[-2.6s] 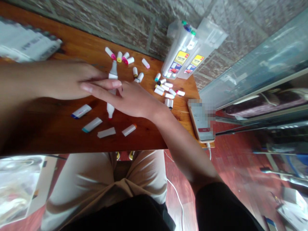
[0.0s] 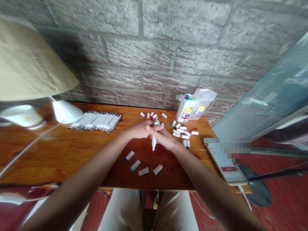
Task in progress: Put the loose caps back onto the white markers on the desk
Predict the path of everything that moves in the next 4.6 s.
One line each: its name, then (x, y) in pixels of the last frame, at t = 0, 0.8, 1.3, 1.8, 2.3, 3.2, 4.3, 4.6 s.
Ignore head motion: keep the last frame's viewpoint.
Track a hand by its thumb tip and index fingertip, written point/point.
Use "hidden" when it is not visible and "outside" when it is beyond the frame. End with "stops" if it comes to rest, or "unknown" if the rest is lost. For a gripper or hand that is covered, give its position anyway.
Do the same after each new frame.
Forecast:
white marker with red tips: (154, 135) (150, 140) (151, 139) stops
right hand: (144, 129)/(144, 137) (140, 137)/(151, 142) (139, 140)/(151, 143) (139, 140)/(150, 143) (139, 139)/(147, 145) (138, 136)/(146, 143) stops

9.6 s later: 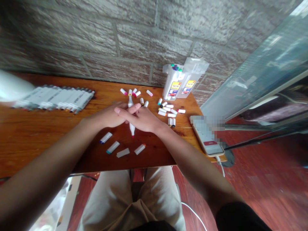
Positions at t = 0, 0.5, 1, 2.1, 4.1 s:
white marker with red tips: (131, 116) (131, 115) (130, 98) (133, 115) (131, 114)
left hand: (142, 106)/(132, 119) (141, 109)/(132, 118) (141, 91)/(135, 98) (138, 97)/(144, 114) unknown
right hand: (113, 112)/(124, 122) (114, 112)/(125, 122) (115, 97)/(116, 100) (123, 97)/(130, 122) (117, 103)/(129, 123)

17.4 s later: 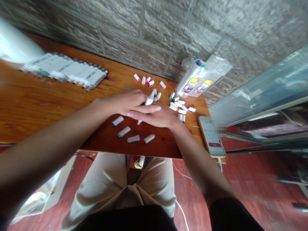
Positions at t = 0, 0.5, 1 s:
right hand: (129, 114)/(125, 112) (129, 115)/(125, 111) (132, 127)/(128, 126)

